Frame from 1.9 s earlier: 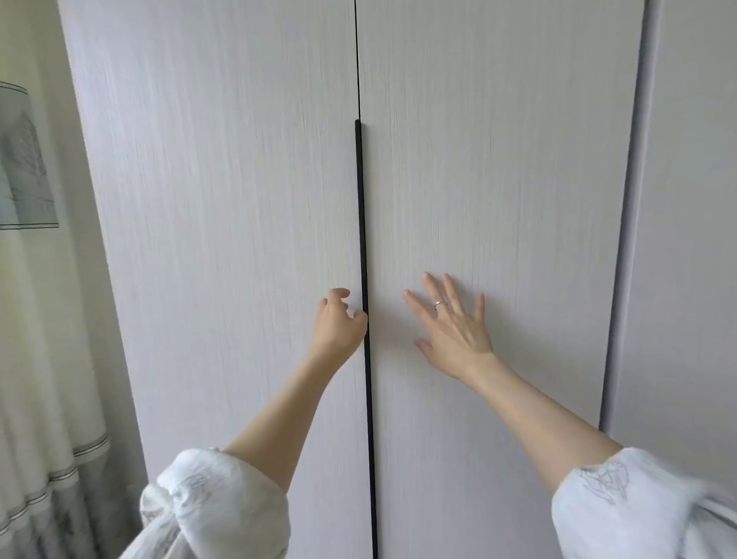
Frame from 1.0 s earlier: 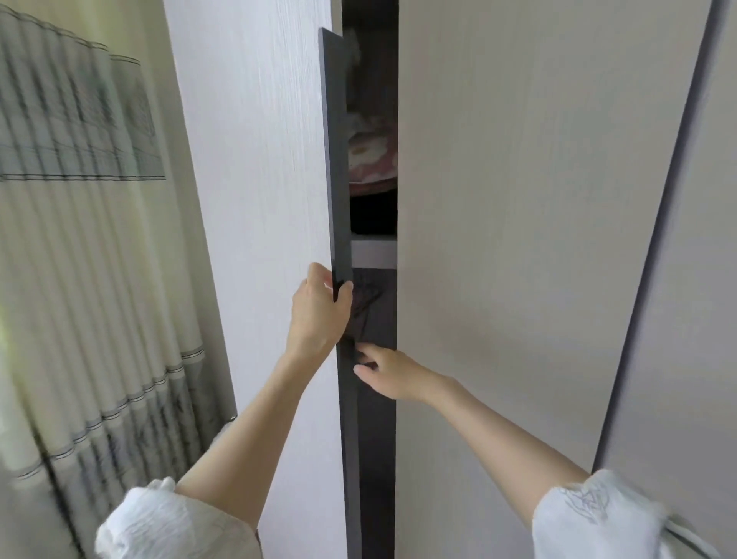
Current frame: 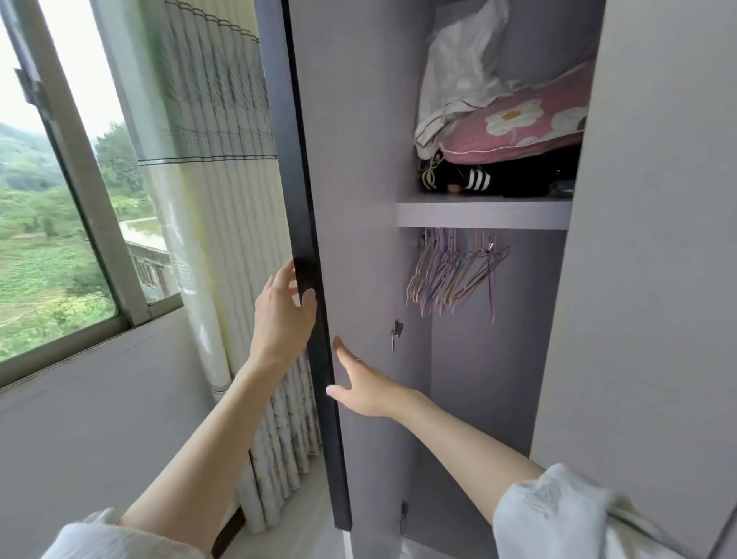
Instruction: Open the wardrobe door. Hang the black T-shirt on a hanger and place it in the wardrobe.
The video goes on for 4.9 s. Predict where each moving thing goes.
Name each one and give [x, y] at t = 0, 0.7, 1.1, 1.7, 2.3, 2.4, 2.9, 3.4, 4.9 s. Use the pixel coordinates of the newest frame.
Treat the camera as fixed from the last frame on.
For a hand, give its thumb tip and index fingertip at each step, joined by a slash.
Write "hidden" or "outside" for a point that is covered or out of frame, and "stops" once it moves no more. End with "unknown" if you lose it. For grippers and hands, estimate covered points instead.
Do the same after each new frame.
wardrobe door with long black handle: [351, 277] [347, 364] stops
plain wardrobe door without handle: [651, 288] [651, 288] [651, 288] [692, 226] outside outside outside outside outside
left hand: [306, 285]/[294, 255] [440, 302]/[453, 302] [569, 284]/[563, 274] [583, 247]/[575, 252] [652, 287]/[632, 308] [693, 310]/[673, 331] outside outside outside
right hand: [326, 385]/[336, 333] [488, 325]/[479, 317] [629, 292]/[628, 260] [624, 293]/[653, 252] [679, 354]/[692, 320] [693, 389]/[711, 346] outside outside outside

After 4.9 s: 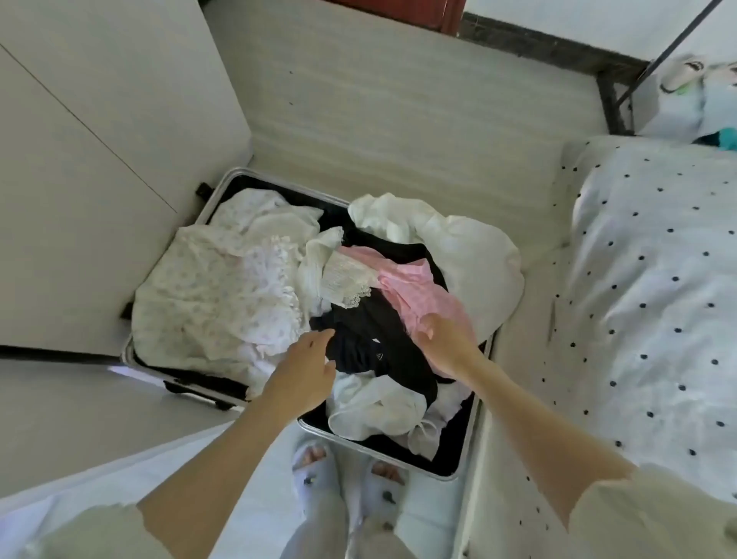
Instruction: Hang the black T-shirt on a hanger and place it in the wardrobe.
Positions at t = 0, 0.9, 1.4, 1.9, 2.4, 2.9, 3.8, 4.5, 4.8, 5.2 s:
black T-shirt: [374, 340] [394, 326] [379, 346] hidden hidden hidden hidden hidden hidden hidden
left hand: [332, 356]/[333, 325] [383, 303]/[381, 307] [345, 270]/[336, 282] outside unknown
right hand: [416, 325]/[418, 324] [384, 337]/[388, 320] [436, 249]/[423, 261] unknown

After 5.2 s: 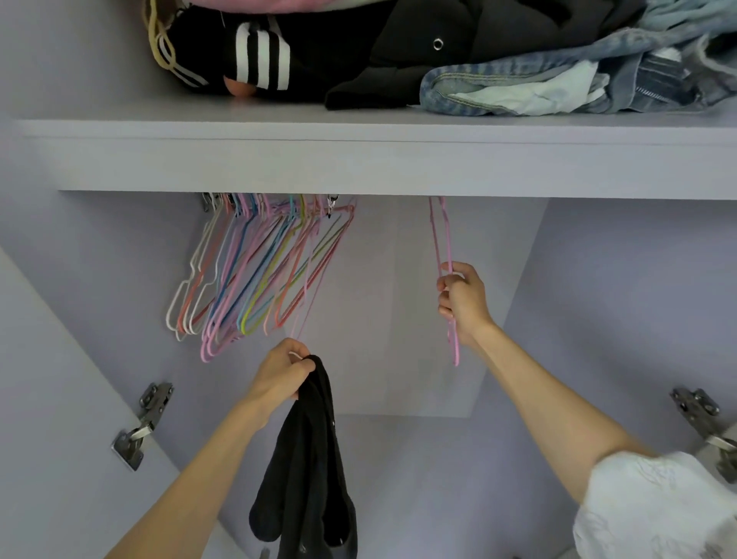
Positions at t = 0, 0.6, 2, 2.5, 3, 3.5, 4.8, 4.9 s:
black T-shirt: [305, 473] [346, 447] [348, 453] [360, 470] [341, 470] [331, 450] [357, 473] [363, 472]
pink plastic hanger: [447, 271] [421, 384] [419, 419] [394, 406] [387, 379] [357, 356] [352, 385] [367, 393]
left hand: [307, 365]/[310, 359] [332, 369]/[335, 372] [375, 373]/[375, 375] [366, 377]/[371, 385] [371, 331]/[358, 370] [335, 305]/[335, 341] [347, 363]/[347, 354] [362, 370]/[361, 368]
right hand: [452, 287]/[443, 270] [436, 351]/[429, 369] [402, 352]/[407, 391] [414, 363]/[414, 385] [372, 437]/[367, 435] [382, 406]/[384, 407] [443, 387]/[433, 381] [419, 388]/[410, 380]

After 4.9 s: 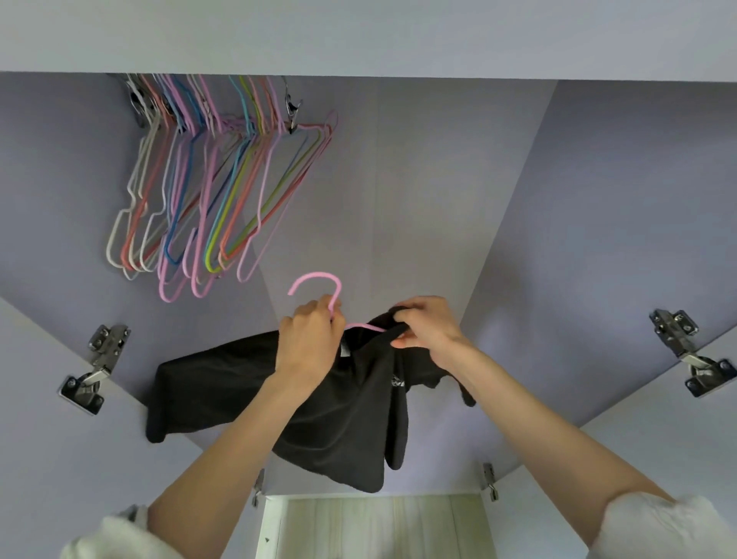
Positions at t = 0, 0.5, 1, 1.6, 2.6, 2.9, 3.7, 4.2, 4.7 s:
black T-shirt: [340, 403] [342, 396] [380, 376] [383, 375] [536, 271] [544, 261] [548, 285] stops
pink plastic hanger: [340, 326] [326, 307] [376, 280] [402, 269] [604, 130] [607, 125] [623, 144] stops
left hand: [335, 304]/[335, 302] [328, 286]/[333, 289] [317, 291]/[312, 296] [343, 274]/[343, 268] [473, 128]/[524, 35] [457, 131]/[525, 34] [473, 235]/[500, 177] [505, 498]/[506, 472] outside
right hand: [397, 320]/[388, 312] [390, 337]/[398, 327] [452, 291]/[477, 308] [476, 279]/[499, 305] [633, 188]/[636, 179] [635, 167]/[635, 165] [608, 257]/[613, 234] [581, 530]/[575, 507] outside

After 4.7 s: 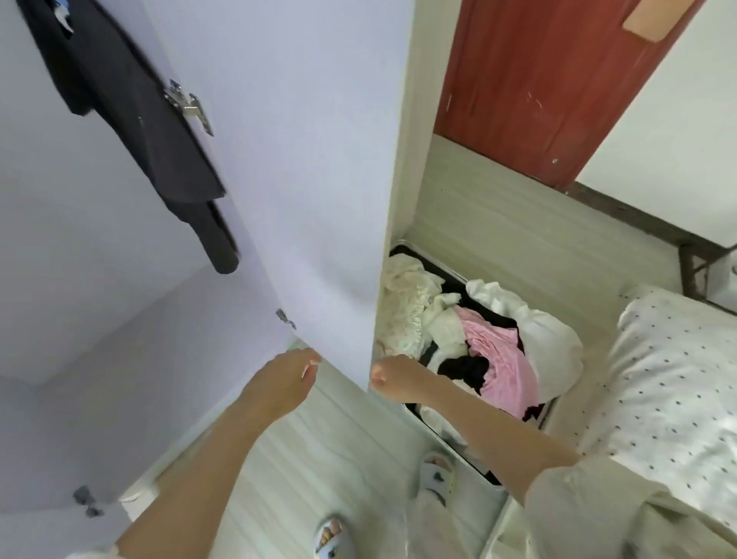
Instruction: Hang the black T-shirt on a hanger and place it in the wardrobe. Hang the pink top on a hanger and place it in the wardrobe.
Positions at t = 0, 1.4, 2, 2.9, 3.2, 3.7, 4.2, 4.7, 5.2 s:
pink checked top: [503, 363] [493, 344] [513, 299] [451, 408] [249, 514] outside outside outside outside
left hand: [313, 361]/[321, 354] [428, 374]/[423, 360] [462, 333]/[456, 329] [442, 376]/[419, 353] [232, 428]/[253, 434] outside outside outside outside
right hand: [377, 376]/[378, 387] [492, 353]/[498, 351] [518, 313]/[513, 311] [410, 339]/[403, 358] [259, 383]/[244, 407] [56, 405]/[68, 406] outside outside outside

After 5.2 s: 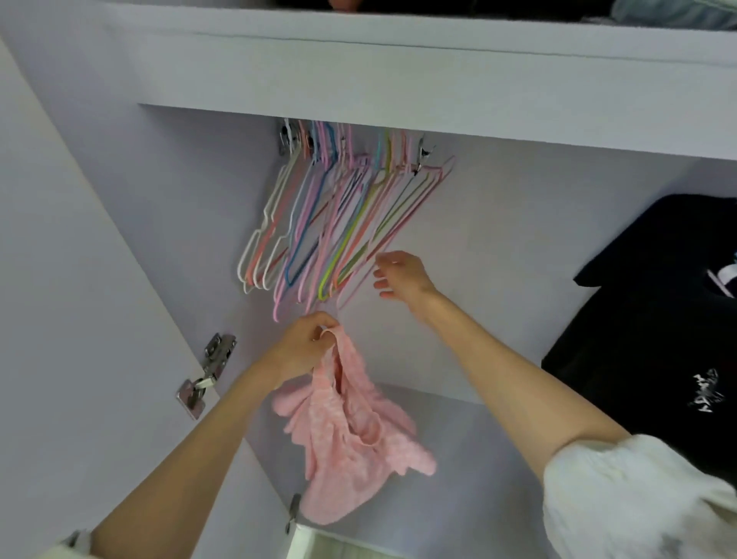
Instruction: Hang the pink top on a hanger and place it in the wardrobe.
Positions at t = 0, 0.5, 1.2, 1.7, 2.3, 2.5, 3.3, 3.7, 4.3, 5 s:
pink checked top: [346, 426] [313, 414] [397, 432] [366, 432] [401, 452] [433, 453] [469, 460] [498, 456] [428, 425] [476, 416]
thin pale pink hanger: [380, 236] [402, 233] [470, 239] [477, 287] [497, 404] [478, 406] [485, 344] [535, 379] [571, 438] [555, 398]
left hand: [328, 331]/[338, 332] [317, 329]/[328, 331] [375, 345]/[382, 348] [362, 340]/[362, 354] [397, 369]/[409, 375] [425, 357]/[443, 362] [490, 388]/[486, 371] [493, 373]/[497, 383] [426, 338]/[420, 344] [530, 358]/[513, 354]
right hand: [377, 257]/[373, 263] [396, 223]/[382, 229] [476, 213]/[464, 197] [469, 272]/[495, 302] [474, 374]/[493, 390] [443, 421]/[459, 402] [485, 372]/[510, 364] [515, 370]/[536, 382] [576, 399]/[579, 423] [577, 330]/[566, 358]

